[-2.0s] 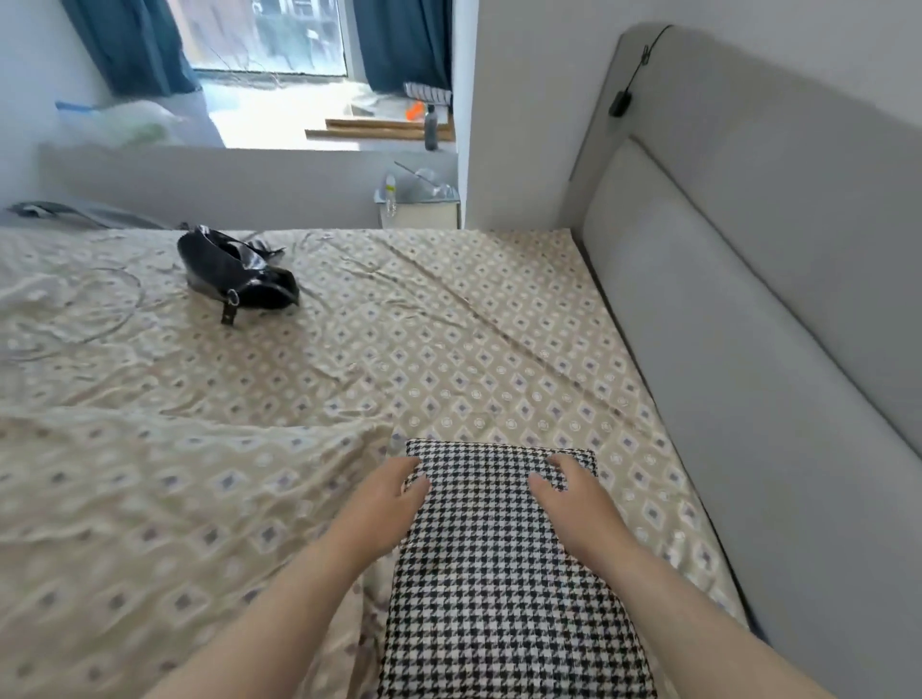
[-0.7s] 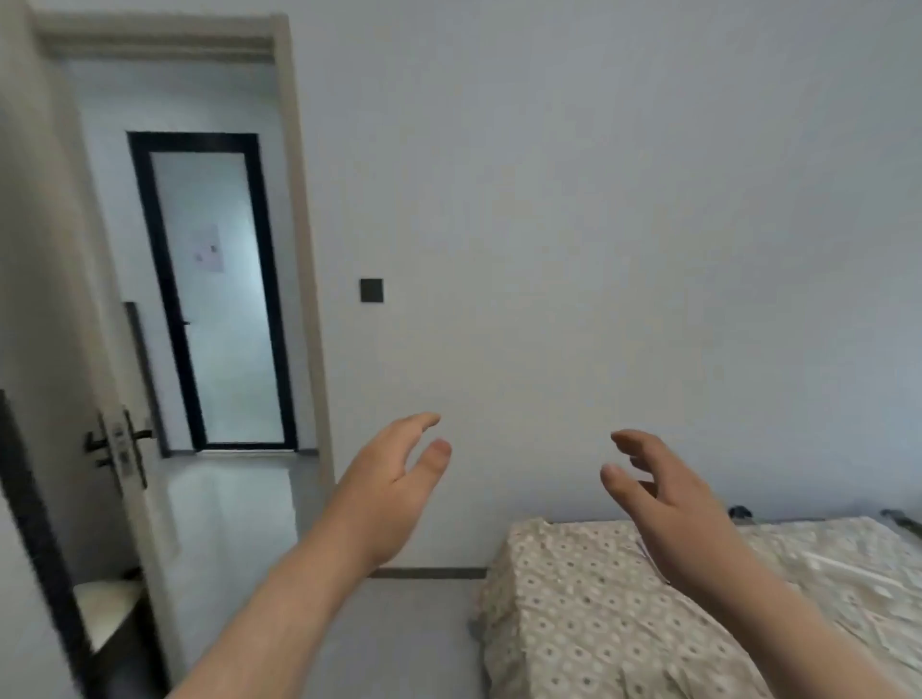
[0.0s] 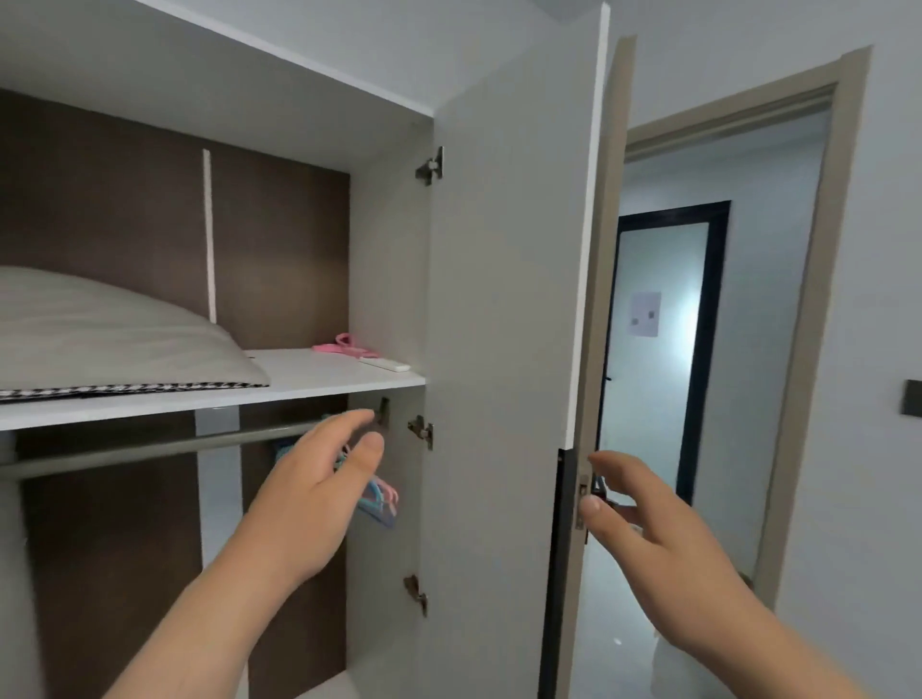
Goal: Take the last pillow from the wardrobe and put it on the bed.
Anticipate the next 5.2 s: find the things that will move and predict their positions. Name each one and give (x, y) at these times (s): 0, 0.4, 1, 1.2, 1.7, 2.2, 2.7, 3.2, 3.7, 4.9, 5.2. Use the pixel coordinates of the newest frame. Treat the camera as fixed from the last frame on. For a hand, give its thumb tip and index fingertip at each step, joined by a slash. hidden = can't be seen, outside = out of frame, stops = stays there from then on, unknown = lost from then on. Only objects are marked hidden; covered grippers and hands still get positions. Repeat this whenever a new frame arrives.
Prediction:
grey pillow with houndstooth edge: (86, 339) (86, 339) (86, 339) (86, 339) (86, 339) (130, 355) (125, 367) (138, 327) (219, 320) (370, 546) (430, 622)
left hand: (381, 420)/(381, 397) (192, 404)/(189, 374) (186, 370)/(165, 349) (173, 356)/(144, 343) (71, 297)/(38, 286) (57, 303)/outside (57, 306)/(0, 325) (53, 265)/(23, 285) (133, 243)/(96, 267) (286, 481)/(261, 501) (359, 533)/(333, 546)
right hand: (585, 491)/(585, 439) (380, 431)/(377, 401) (341, 374)/(338, 353) (323, 365)/(320, 349) (223, 328)/(229, 317) (190, 316)/(201, 316) (186, 326)/(215, 333) (212, 283)/(234, 294) (299, 275)/(320, 286) (465, 486)/(489, 478) (553, 573)/(582, 562)

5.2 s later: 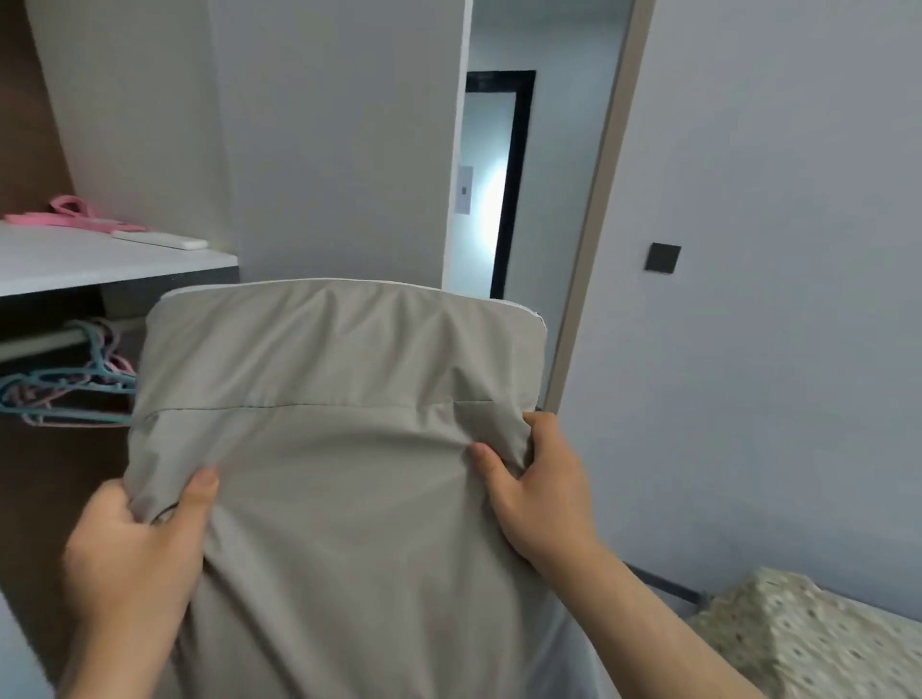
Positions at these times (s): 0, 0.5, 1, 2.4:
grey pillow with houndstooth edge: (346, 533) outside outside hidden
left hand: (215, 465)/(172, 491) (626, 565)/(555, 584) outside unknown
right hand: (476, 444)/(503, 427) outside unknown

